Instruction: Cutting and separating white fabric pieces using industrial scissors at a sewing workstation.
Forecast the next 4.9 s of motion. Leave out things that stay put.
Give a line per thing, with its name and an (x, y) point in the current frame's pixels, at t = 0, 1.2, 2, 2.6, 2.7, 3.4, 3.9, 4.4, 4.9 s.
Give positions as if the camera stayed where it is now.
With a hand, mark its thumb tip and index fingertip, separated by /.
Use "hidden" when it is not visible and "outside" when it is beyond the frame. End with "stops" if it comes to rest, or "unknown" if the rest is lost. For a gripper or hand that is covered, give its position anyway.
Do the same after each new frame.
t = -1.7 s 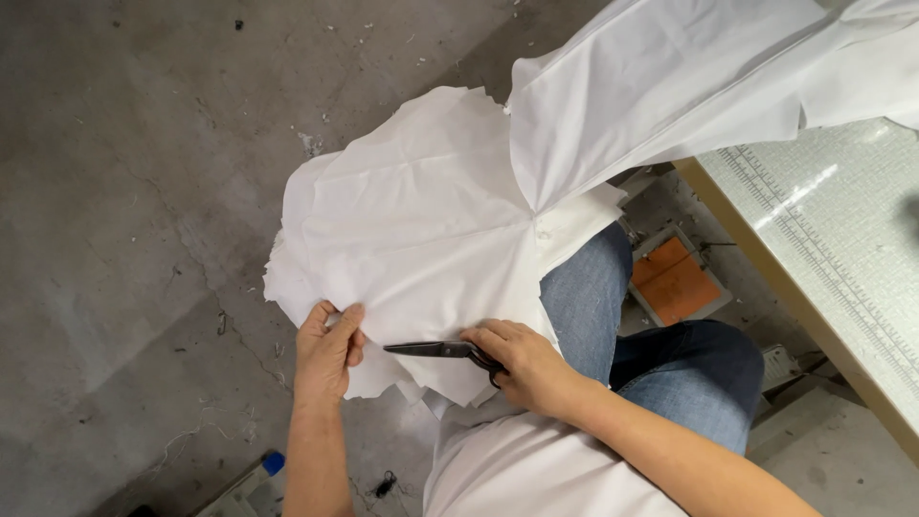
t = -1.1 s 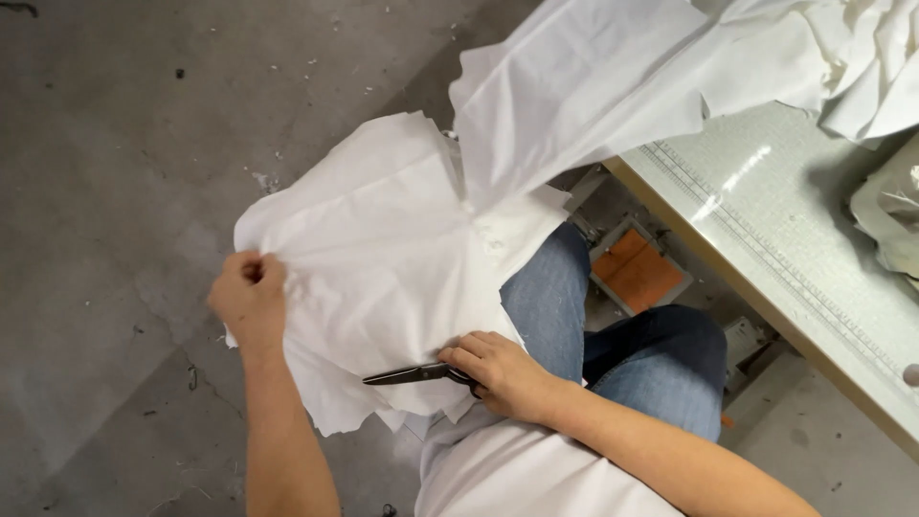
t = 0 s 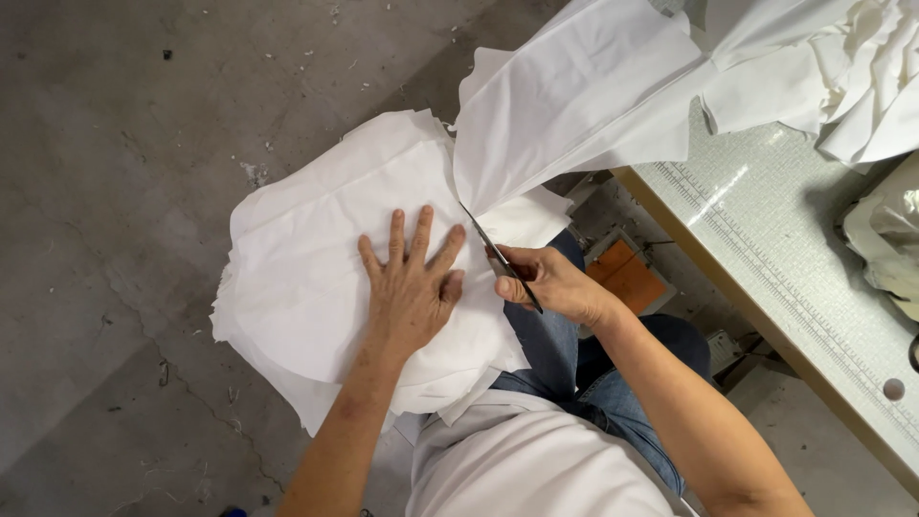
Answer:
black metal scissors: (500, 258) (479, 248) (636, 157) (715, 164) (694, 175) (422, 382) (520, 320) (491, 250) (492, 251)
white fabric piece: (577, 98) (577, 98) (577, 98) (561, 130) (531, 130) (387, 283) stops
left hand: (458, 273)/(461, 230) (465, 275)/(451, 224) (510, 182)/(470, 142) (423, 107)/(438, 103) (394, 92)/(402, 83) (269, 265)/(210, 236) (466, 220)/(456, 187) (465, 237)/(450, 199) (466, 234)/(467, 223)
right hand: (486, 284)/(487, 252) (461, 307)/(473, 229) (594, 199)/(621, 174) (646, 196)/(665, 171) (612, 209)/(628, 182) (466, 415)/(440, 389) (505, 385)/(503, 294) (477, 306)/(487, 233) (476, 302)/(486, 231)

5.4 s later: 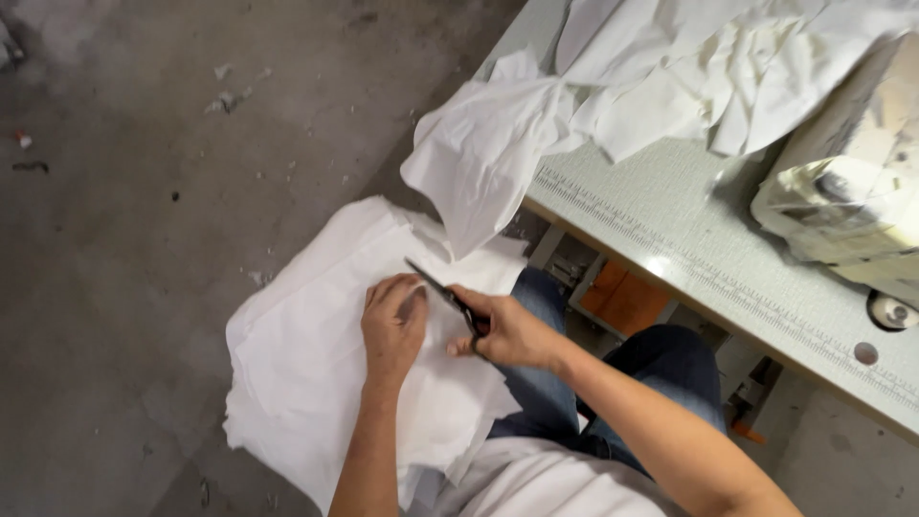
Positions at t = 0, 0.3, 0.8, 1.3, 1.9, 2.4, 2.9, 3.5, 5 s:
black metal scissors: (451, 299) (469, 308) (537, 163) (334, 241) (340, 33) (368, 372) (392, 417) (429, 467) (439, 305)
white fabric piece: (481, 155) (482, 153) (408, 226) (343, 311) (319, 204) (336, 296) (344, 342) (345, 345) (318, 346)
left hand: (420, 291)/(422, 283) (414, 176)/(431, 172) (335, 247)/(335, 244) (300, 259)/(312, 240) (259, 237)/(260, 235) (279, 362)/(287, 356) (309, 368)/(322, 354) (300, 391)/(311, 371) (419, 295)/(420, 297)
right hand: (441, 349)/(439, 277) (463, 362)/(451, 299) (502, 221)/(521, 170) (360, 311)/(325, 278) (301, 89)/(324, 95) (414, 382)/(401, 378) (424, 418)/(407, 416) (484, 458)/(420, 439) (442, 352)/(431, 297)

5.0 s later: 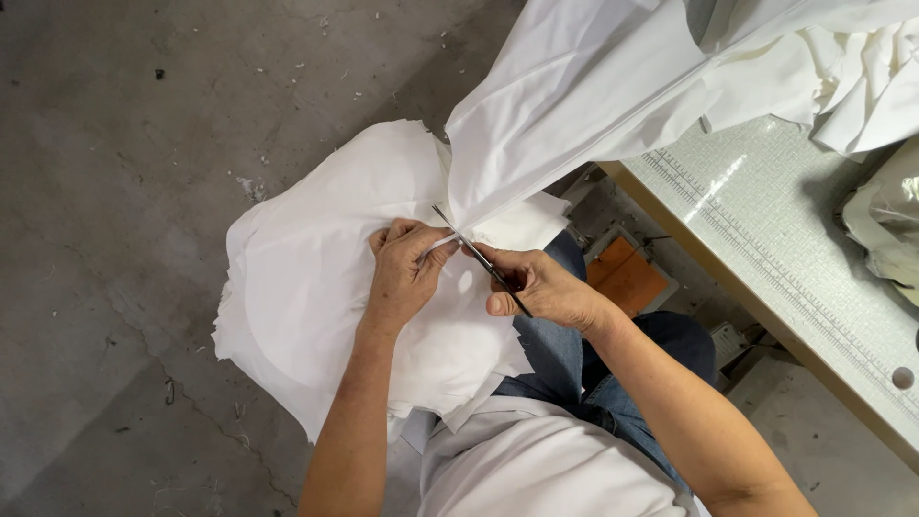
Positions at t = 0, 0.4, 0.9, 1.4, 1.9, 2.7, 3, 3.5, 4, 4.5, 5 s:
black metal scissors: (480, 258) (478, 255) (543, 222) (651, 158) (596, 176) (474, 287) (463, 335) (463, 334) (462, 336) (535, 324) (495, 256)
white fabric piece: (567, 101) (567, 101) (587, 64) (521, 166) (450, 209) (368, 256) (366, 264) (366, 268) (374, 265) (362, 266) (362, 266)
left hand: (459, 243)/(458, 245) (453, 238)/(454, 256) (504, 137)/(501, 153) (434, 200)/(441, 239) (306, 143)/(311, 126) (269, 306)/(227, 287) (282, 311)/(229, 284) (467, 202)/(464, 170) (344, 326)/(271, 268) (491, 239)/(474, 226) (466, 239)/(461, 237)
right hand: (479, 310)/(468, 248) (475, 314)/(474, 247) (524, 284)/(528, 232) (603, 180)/(609, 167) (546, 218)/(564, 174) (469, 329)/(470, 305) (495, 375)/(470, 345) (466, 366)/(465, 347) (468, 377)/(471, 357) (520, 377)/(532, 307) (486, 302)/(482, 240)

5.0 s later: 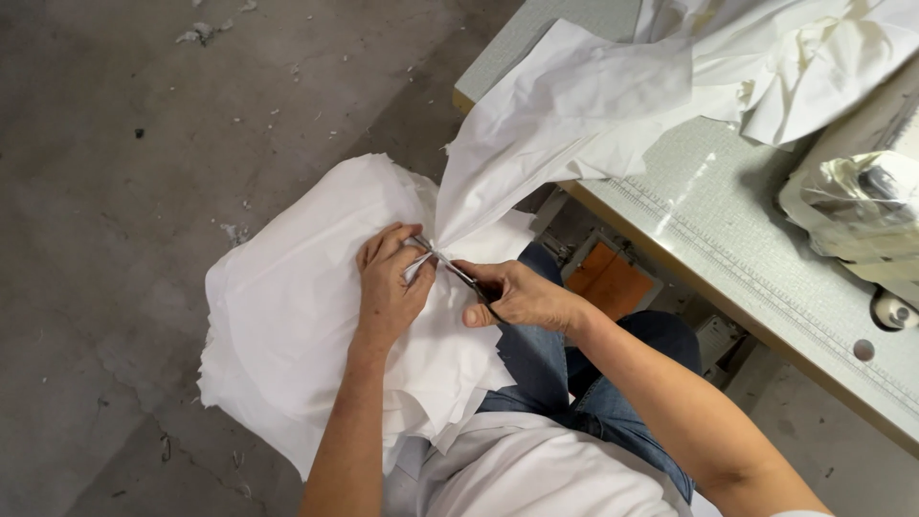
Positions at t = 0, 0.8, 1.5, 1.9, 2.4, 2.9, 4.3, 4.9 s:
black metal scissors: (459, 274) (448, 273) (581, 144) (625, 173) (423, 361) (484, 334) (445, 282) (668, 216)
white fabric piece: (557, 122) (557, 122) (552, 116) (432, 178) (348, 294) (322, 303) stops
white fabric piece: hidden hidden hidden hidden (580, 163) (580, 163) (580, 163) (540, 191)
left hand: (433, 261)/(428, 260) (430, 263)/(427, 264) (484, 180)/(477, 161) (301, 149)/(291, 126) (244, 319)/(200, 306) (409, 273)/(423, 252) (442, 298)/(435, 269) (445, 216)/(425, 267)
right hand: (453, 320)/(448, 260) (442, 335)/(441, 267) (579, 188)/(603, 182) (577, 224)/(590, 195) (443, 384)/(427, 349) (487, 366)/(467, 329) (431, 347)/(440, 273) (621, 228)/(635, 219)

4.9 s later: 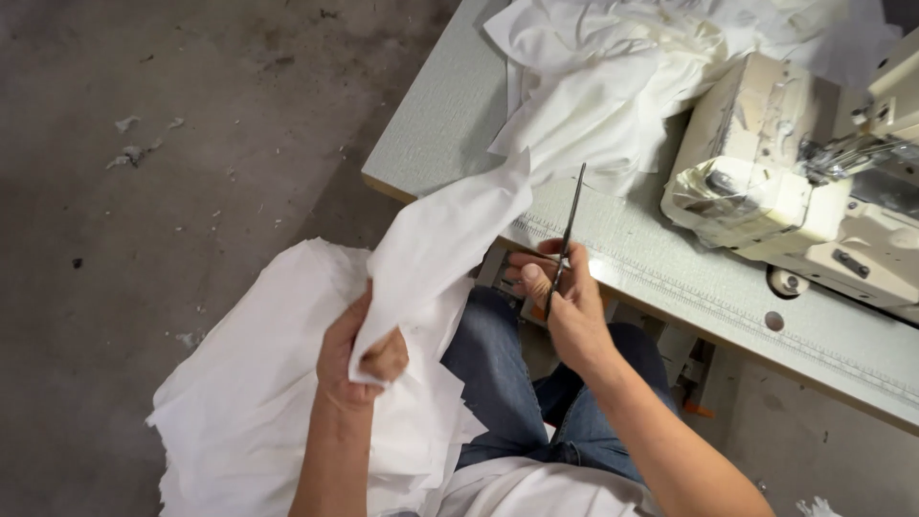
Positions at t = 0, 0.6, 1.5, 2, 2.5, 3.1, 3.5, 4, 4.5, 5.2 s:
black metal scissors: (564, 244) (521, 261) (453, 272) (405, 316) (424, 334) (447, 270) (357, 210) (352, 446) (405, 475) (413, 363)
white fabric piece: (438, 251) (421, 307) (375, 355) (372, 364) (363, 399) (348, 367) (308, 314) (232, 368) (289, 398) (290, 406)
left hand: (369, 288)/(358, 340) (318, 313)/(325, 324) (308, 360)/(320, 342) (354, 379)/(348, 362) (389, 413)/(376, 379) (296, 395)/(284, 339) (216, 313)/(205, 282) (176, 473)/(185, 466) outside/(205, 513) (370, 346)/(356, 338)
right hand: (526, 264)/(540, 251) (486, 307)/(502, 292) (462, 296)/(459, 272) (448, 345)/(432, 341) (466, 361)/(438, 346) (494, 305)/(475, 266) (397, 227)/(411, 242) (408, 387)/(378, 414) (464, 462)/(396, 456) (412, 412)/(402, 355)

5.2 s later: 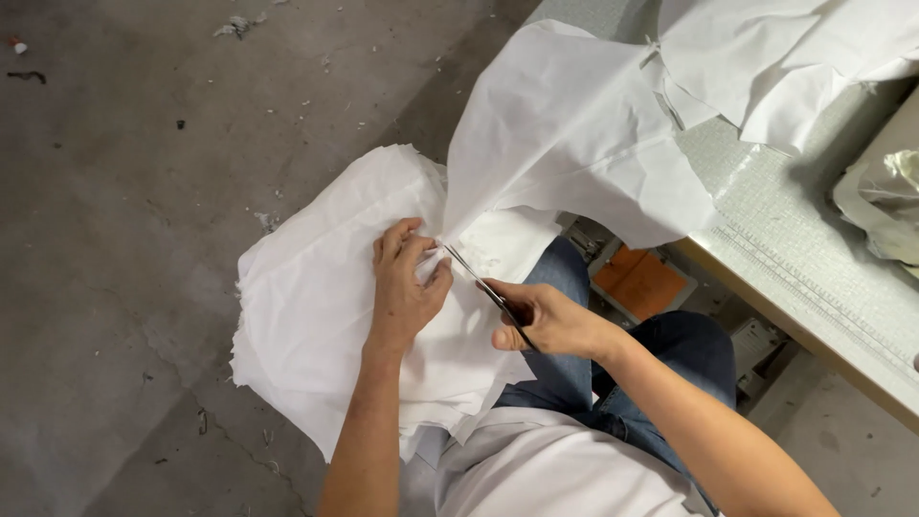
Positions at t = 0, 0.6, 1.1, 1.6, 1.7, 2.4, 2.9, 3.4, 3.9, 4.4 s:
black metal scissors: (488, 292) (461, 272) (487, 258) (682, 162) (662, 153) (518, 17) (445, 234) (473, 343) (461, 287) (471, 301)
white fabric piece: (574, 129) (574, 129) (574, 129) (561, 126) (536, 148) (372, 152) (344, 233) (374, 278) (377, 294) (373, 287)
left hand: (446, 264)/(434, 252) (437, 264)/(432, 260) (446, 263)/(437, 252) (476, 155)/(470, 145) (446, 152)/(448, 147) (244, 104)/(238, 134) (317, 370)/(344, 352) (373, 397)/(400, 378) (290, 334)/(289, 329) (275, 339)/(273, 322)
right hand: (480, 339)/(475, 281) (459, 329)/(455, 270) (472, 325)/(476, 242) (652, 216)/(687, 196) (637, 205)/(673, 171) (477, 68)/(472, 28) (441, 286)/(431, 248) (520, 350)/(474, 360) (483, 318)/(478, 297) (486, 333)/(485, 315)

